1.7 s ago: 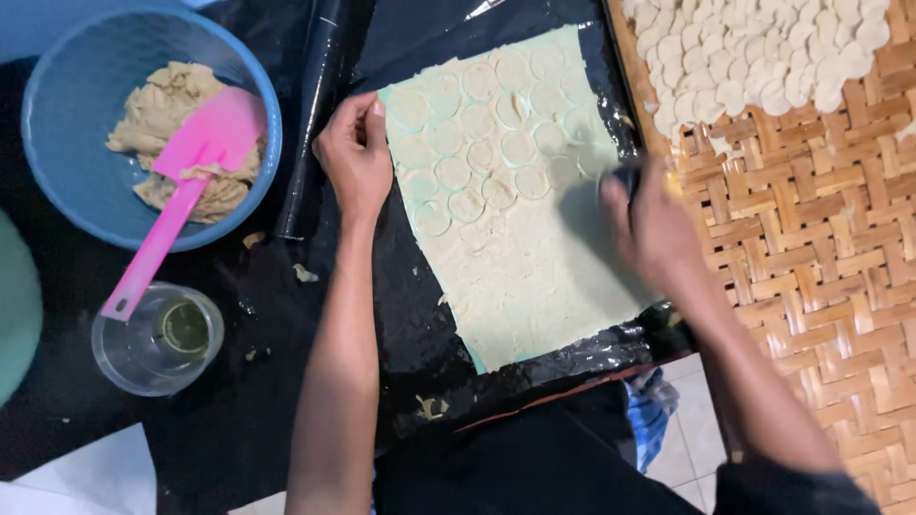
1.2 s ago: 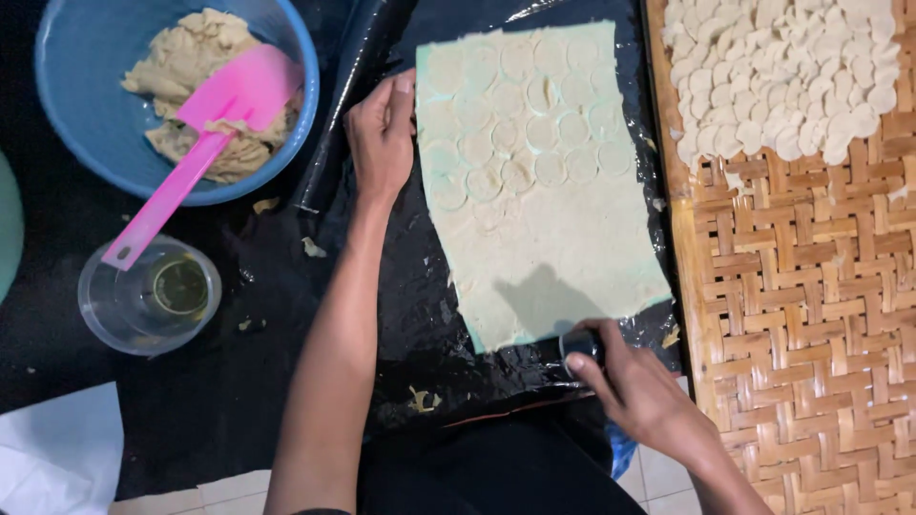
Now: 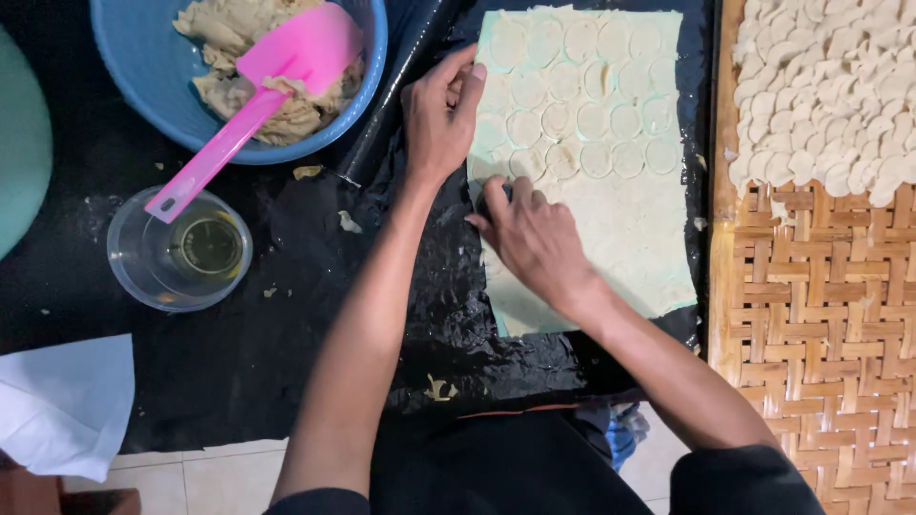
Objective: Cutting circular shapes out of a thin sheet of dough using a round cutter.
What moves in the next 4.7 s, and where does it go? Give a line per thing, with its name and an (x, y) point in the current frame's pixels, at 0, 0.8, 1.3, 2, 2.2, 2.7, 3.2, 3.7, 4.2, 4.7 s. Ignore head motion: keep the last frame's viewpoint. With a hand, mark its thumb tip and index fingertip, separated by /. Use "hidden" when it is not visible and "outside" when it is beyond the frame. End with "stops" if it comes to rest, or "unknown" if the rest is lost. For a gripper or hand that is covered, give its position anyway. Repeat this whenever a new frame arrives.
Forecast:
small dark round cutter: (492, 199) (536, 204) (527, 196) (571, 207) (567, 200) (565, 192) (628, 192) (602, 192) (605, 188) (646, 199)
right hand: (470, 212)/(506, 182) (516, 218)/(553, 186) (500, 208)/(531, 180) (553, 218)/(593, 185) (539, 203)/(576, 184) (540, 198)/(579, 177) (605, 196)/(640, 180) (580, 192)/(615, 188) (576, 199)/(612, 183) (628, 206)/(667, 182)

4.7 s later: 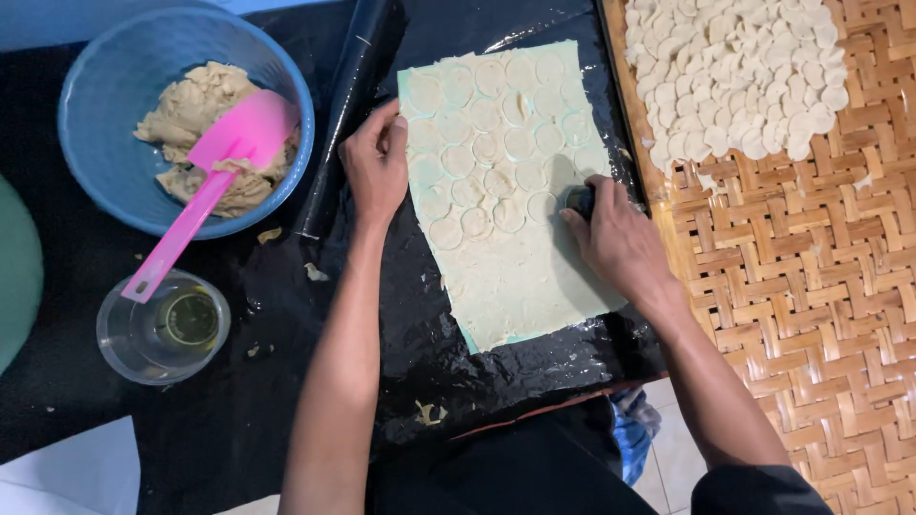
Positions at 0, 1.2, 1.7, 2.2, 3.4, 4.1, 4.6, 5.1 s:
small dark round cutter: (582, 202) (625, 179) (608, 184) (608, 184) (516, 271) (449, 211) (469, 204) (464, 236)
thin dough sheet on green mat: (512, 193) (512, 193) (512, 193) (512, 193) (511, 163) (515, 137) stops
left hand: (401, 119)/(402, 101) (403, 113)/(403, 96) (407, 117)/(406, 99) (404, 114)/(404, 96) (399, 122)/(406, 115) (395, 101)/(404, 90) (400, 98)/(405, 89) (403, 94)/(405, 84)
right hand: (567, 211)/(598, 183) (606, 184)/(636, 170) (587, 188)/(621, 189) (588, 186)/(622, 181) (503, 279)/(532, 249) (430, 222)/(462, 199) (448, 215)/(478, 193) (445, 253)/(478, 224)

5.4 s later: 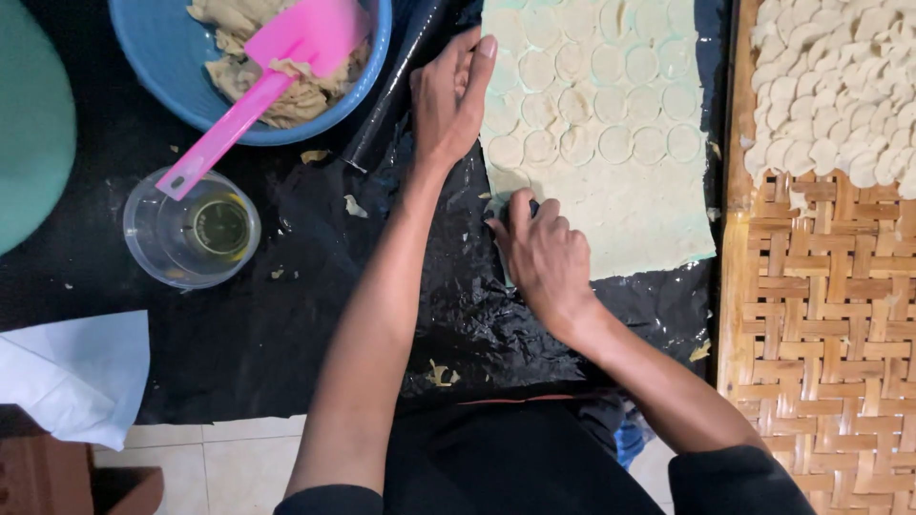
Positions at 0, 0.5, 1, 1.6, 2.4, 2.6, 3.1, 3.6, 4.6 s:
small dark round cutter: (514, 213) (543, 232) (520, 253) (551, 180) (550, 176) (546, 178) (590, 184) (585, 178) (562, 215)
left hand: (492, 44)/(492, 35) (488, 47)/(486, 32) (488, 41)/(487, 38) (491, 44)/(489, 33) (479, 65)/(485, 33) stops
right hand: (488, 229)/(527, 199) (522, 241)/(559, 221) (500, 266)/(529, 231) (530, 194)/(565, 162) (523, 188)/(558, 167) (533, 181)/(564, 167) (566, 198)/(601, 172) (555, 187)/(595, 173) (531, 227)/(565, 201)

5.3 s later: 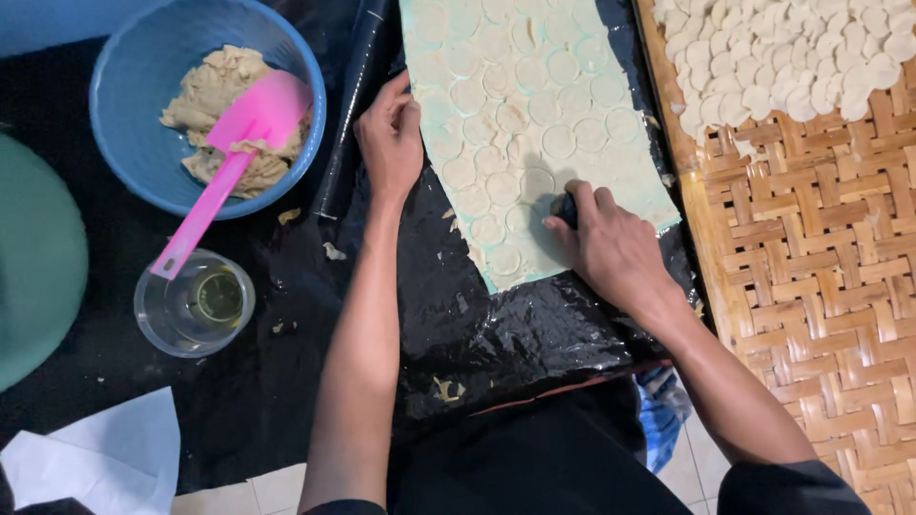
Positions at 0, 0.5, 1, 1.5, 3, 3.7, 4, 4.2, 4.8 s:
small dark round cutter: (567, 209) (553, 207) (554, 203) (595, 172) (577, 200) (581, 198) (606, 172) (607, 154) (596, 151)
right hand: (546, 221)/(574, 190) (533, 218)/(566, 194) (530, 216)/(565, 198) (568, 184)/(601, 160) (562, 213)/(594, 183) (551, 210)/(591, 186) (583, 182)/(618, 172) (585, 165)/(617, 137) (569, 161)/(606, 147)

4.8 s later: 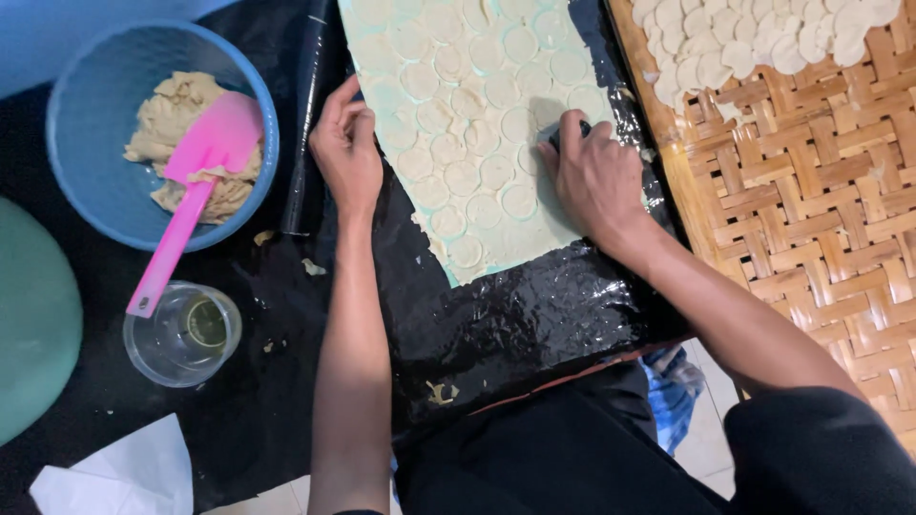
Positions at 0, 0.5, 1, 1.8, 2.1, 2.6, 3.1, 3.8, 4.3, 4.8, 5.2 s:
small dark round cutter: (568, 137) (609, 137) (605, 130) (586, 183) (572, 182) (573, 179) (619, 196) (614, 182) (615, 184) (584, 202) (580, 206)
left hand: (369, 110)/(363, 78) (367, 105)/(351, 73) (366, 106)/(352, 72) (356, 111)/(337, 80) (354, 113)/(338, 82) (353, 110)/(337, 79) (357, 109)/(343, 78) stops
right hand: (541, 151)/(579, 131) (588, 145)/(624, 111) (576, 142)/(615, 128) (570, 193)/(600, 157) (542, 193)/(582, 172) (550, 183)/(589, 167) (600, 207)/(635, 173) (590, 191)/(629, 173) (597, 192)/(630, 172) (561, 212)/(599, 198) (565, 214)/(595, 188)

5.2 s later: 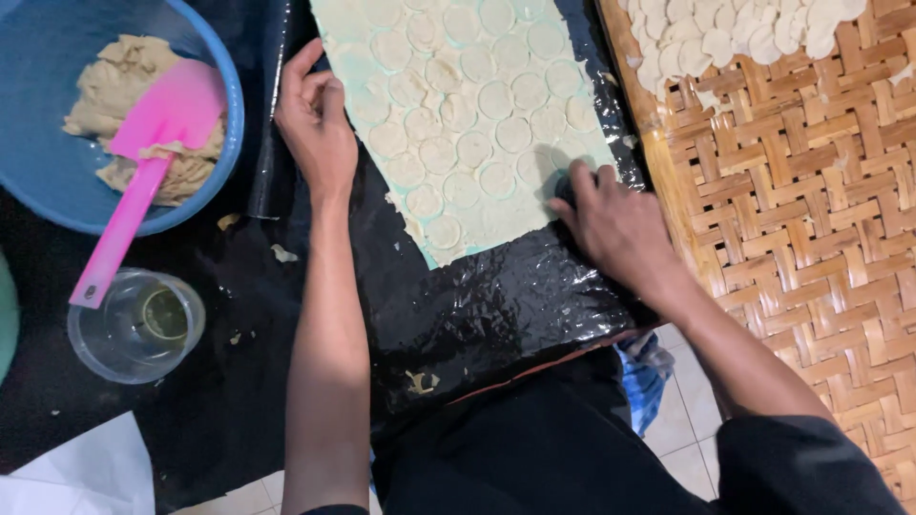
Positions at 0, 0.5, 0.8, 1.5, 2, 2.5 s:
small dark round cutter: (570, 187) (547, 197) (544, 192) (515, 212) (510, 208) (474, 219)
right hand: (556, 196)/(585, 169) (517, 209)/(553, 180) (517, 211)/(547, 176) (486, 224)/(522, 195) (492, 223)/(523, 188) (458, 240)/(486, 202)

